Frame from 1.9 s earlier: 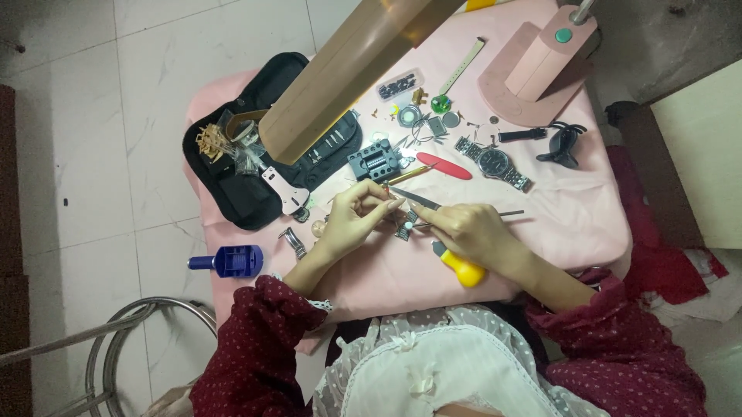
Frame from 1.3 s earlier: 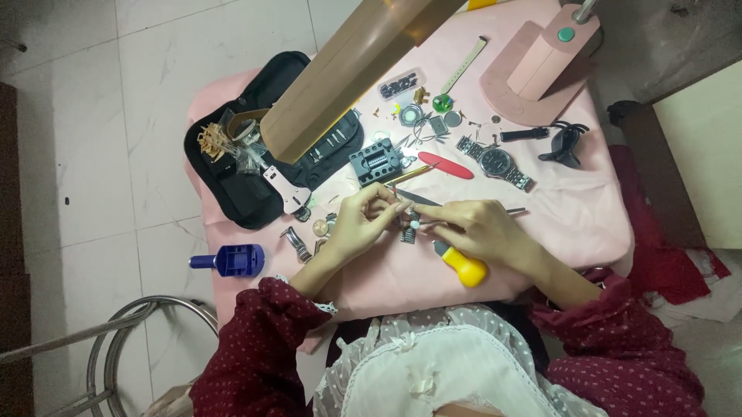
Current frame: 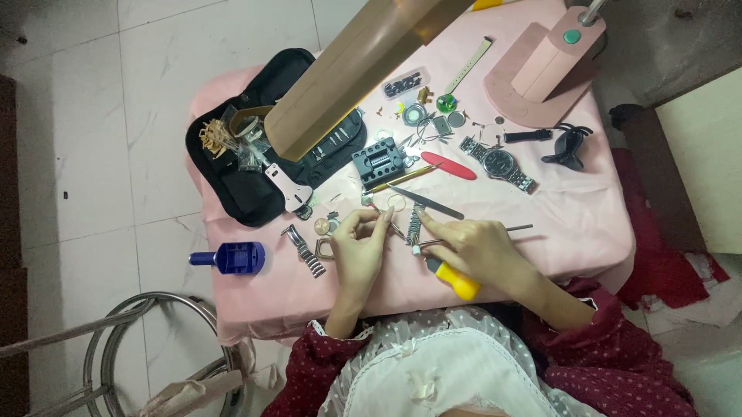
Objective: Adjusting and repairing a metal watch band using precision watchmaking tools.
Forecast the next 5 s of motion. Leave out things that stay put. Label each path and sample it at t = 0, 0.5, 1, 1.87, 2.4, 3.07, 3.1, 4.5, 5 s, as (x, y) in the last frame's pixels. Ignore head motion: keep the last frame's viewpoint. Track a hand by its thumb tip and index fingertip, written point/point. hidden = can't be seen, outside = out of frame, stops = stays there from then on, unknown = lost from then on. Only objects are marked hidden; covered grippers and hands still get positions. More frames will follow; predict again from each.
small watchmaker's hammer: (464, 239) (476, 208) (428, 200) (425, 193) (447, 163) (435, 192) (432, 198) (457, 258) (470, 248)
thin metal pin punch: (388, 220) (392, 212) (371, 216) (388, 190) (398, 184) (400, 209) (397, 216) (397, 246) (419, 231)
steel link watch band: (414, 225) (415, 226) (387, 243) (389, 236) (400, 217) (395, 223) (395, 223) (395, 223) (388, 226)
small square silver watch case back: (366, 199) (366, 199) (366, 199) (384, 205) (390, 202) stops
left hand: (391, 208)/(385, 213) (417, 231)/(390, 229) (371, 257)/(356, 235) (421, 285)/(407, 245) (427, 264)/(415, 231) (397, 238)/(383, 207) (400, 236)/(381, 201) (392, 226)/(378, 203) (412, 271)/(398, 237)
right hand: (431, 249)/(418, 215) (429, 215)/(428, 185) (394, 217)/(376, 204) (406, 200)/(401, 189) (421, 177)/(416, 157) (417, 206)/(412, 194) (415, 209)/(409, 201) (423, 259)/(415, 255) (428, 258)/(425, 239)

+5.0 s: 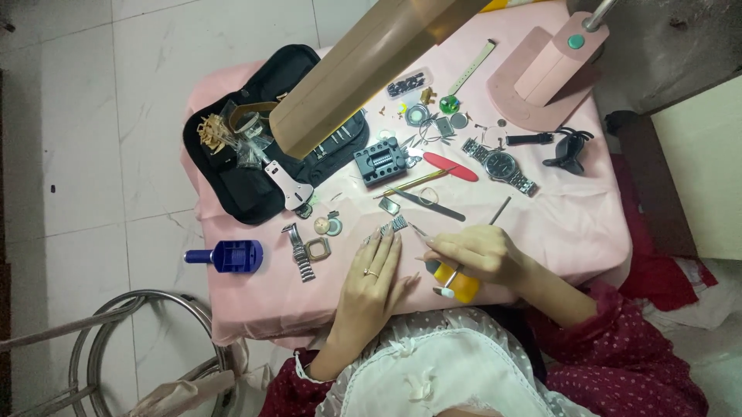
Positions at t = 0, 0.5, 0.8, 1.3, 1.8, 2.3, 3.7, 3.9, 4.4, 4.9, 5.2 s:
small watchmaker's hammer: (472, 251) (469, 250) (468, 248) (466, 253) (458, 247) (472, 224) (480, 214) (487, 210) (484, 236) (475, 257) (479, 254)
left hand: (412, 274)/(399, 239) (411, 258)/(396, 220) (413, 256)/(408, 225) (398, 234)/(393, 214) (410, 234)/(419, 223) (403, 228)/(413, 216) (408, 228)/(419, 220) stops
right hand: (429, 260)/(428, 242) (424, 254)/(423, 243) (423, 254)/(420, 243) (417, 256)/(417, 244) (420, 250)/(411, 238) (458, 239)/(454, 217) (484, 221)/(479, 214) (488, 222)/(477, 228) (491, 238)/(480, 245) (483, 259)/(478, 261) (486, 256)/(483, 258)

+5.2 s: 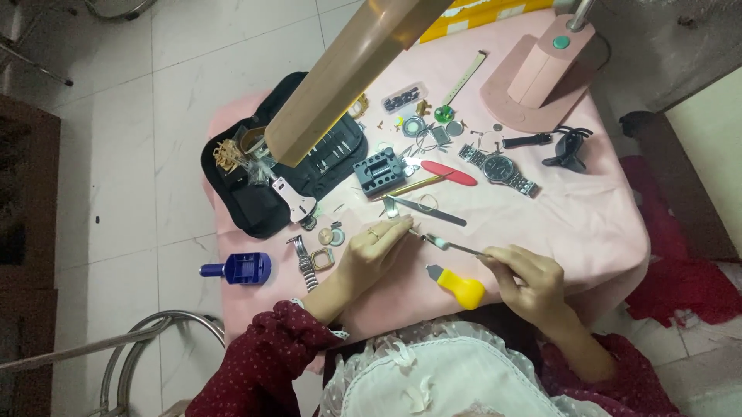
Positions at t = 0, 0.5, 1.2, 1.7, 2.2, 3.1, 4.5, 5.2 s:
small watchmaker's hammer: (473, 253) (484, 271) (491, 280) (468, 260) (478, 261) (436, 244) (414, 237) (407, 248)
left hand: (405, 231)/(414, 223) (404, 231)/(413, 225) (405, 231)/(413, 225) (402, 231)/(411, 223) (402, 229)/(409, 222) (398, 229)/(404, 221) (386, 240)/(389, 210) (391, 230)/(394, 213)
right hand: (480, 254)/(477, 256) (489, 270)/(486, 269) (492, 275)/(488, 270) (474, 264)/(472, 266) (485, 262)/(485, 265) (428, 242)/(427, 220) (422, 237)/(419, 229) (423, 241)/(417, 234)

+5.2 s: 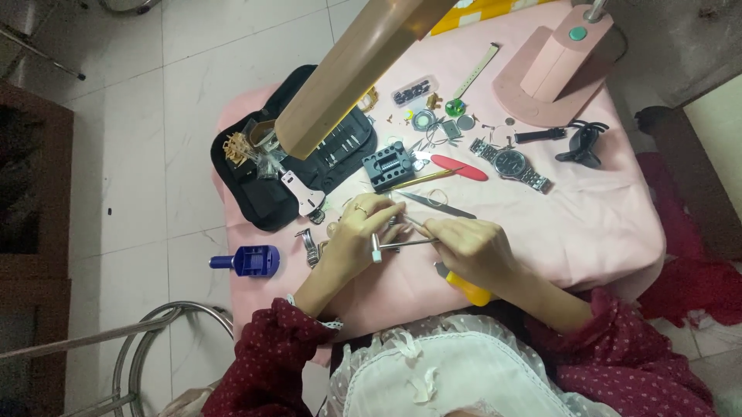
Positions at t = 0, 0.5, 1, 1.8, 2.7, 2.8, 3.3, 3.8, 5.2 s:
small watchmaker's hammer: (417, 242) (405, 226) (409, 219) (416, 223) (471, 222) (480, 219) (485, 231) (462, 224) (472, 223)
right hand: (433, 235)/(428, 229) (426, 221)/(420, 211) (426, 214)/(422, 206) (426, 220)/(422, 209) (476, 228)/(471, 228) (490, 223)/(486, 224) (489, 233)/(487, 227) (474, 232)/(471, 227) (480, 228)/(479, 227)

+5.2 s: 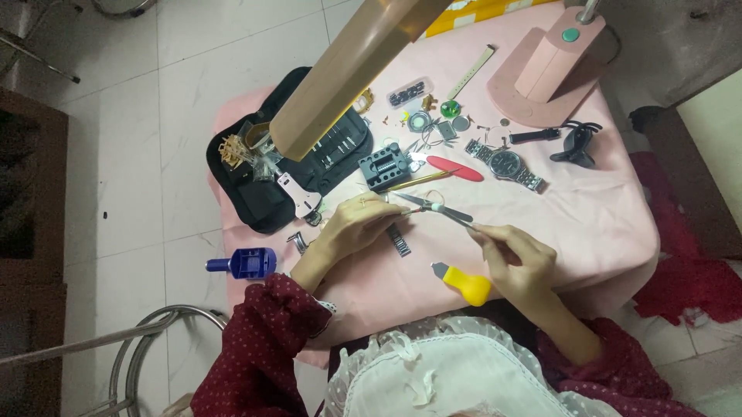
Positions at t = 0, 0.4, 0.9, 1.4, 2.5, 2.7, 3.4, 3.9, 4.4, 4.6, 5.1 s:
small watchmaker's hammer: (466, 225) (460, 226) (474, 225) (473, 229) (436, 217) (437, 216) (434, 216) (435, 218) (426, 228) (420, 232) (421, 234)
thin metal pin punch: (413, 211) (413, 214) (414, 212) (414, 212) (413, 216) (408, 215) (407, 216) (408, 216) (409, 229) (408, 235) (409, 239)
left hand: (400, 216)/(406, 212) (402, 217)/(407, 212) (401, 216)/(406, 213) (400, 216)/(406, 212) (408, 218)/(412, 210) (387, 215)/(383, 207) (399, 235)/(378, 215) (399, 228)/(386, 216) (403, 231)/(388, 218) (401, 234)/(388, 218) (394, 230)/(382, 224)
right hand: (474, 229)/(474, 228) (467, 232)/(468, 230) (479, 230)/(481, 230) (479, 232)/(480, 230) (431, 220)/(419, 213) (429, 219)/(421, 211) (427, 220)/(423, 214) (429, 220)/(425, 214) (419, 228)/(414, 222) (412, 235)/(408, 228) (411, 239)/(408, 232)

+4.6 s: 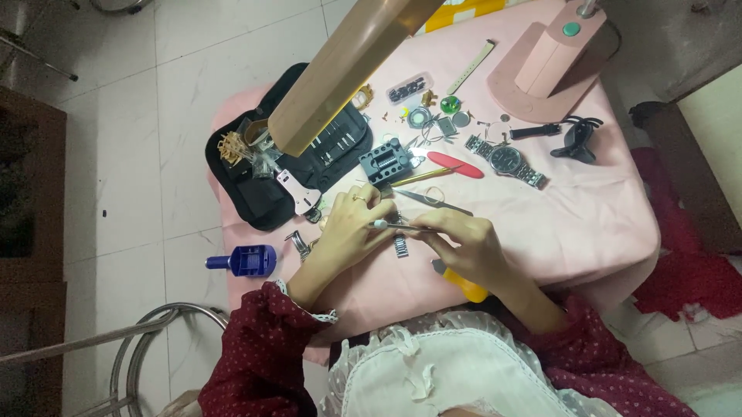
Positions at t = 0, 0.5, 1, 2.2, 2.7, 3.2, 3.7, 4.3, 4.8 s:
small watchmaker's hammer: (421, 228) (421, 230) (422, 229) (434, 221) (439, 217) (426, 230) (423, 239) (412, 233) (461, 217)
thin metal pin punch: (408, 231) (410, 235) (413, 234) (414, 224) (416, 216) (413, 221) (410, 225) (413, 221) (415, 218)
left hand: (401, 230)/(388, 214) (394, 226)/(382, 221) (401, 232)/(389, 215) (416, 229)/(397, 210) (417, 233)/(390, 219) (414, 232)/(395, 209) (414, 230)/(400, 206) (407, 224)/(419, 208) (407, 220)/(418, 211)
right hand: (412, 230)/(408, 224) (412, 235)/(408, 227) (413, 234)/(409, 229) (426, 222)/(419, 217) (434, 219)/(430, 216) (422, 228)/(416, 227) (416, 234)/(413, 228) (412, 229)/(408, 219) (457, 222)/(452, 216)

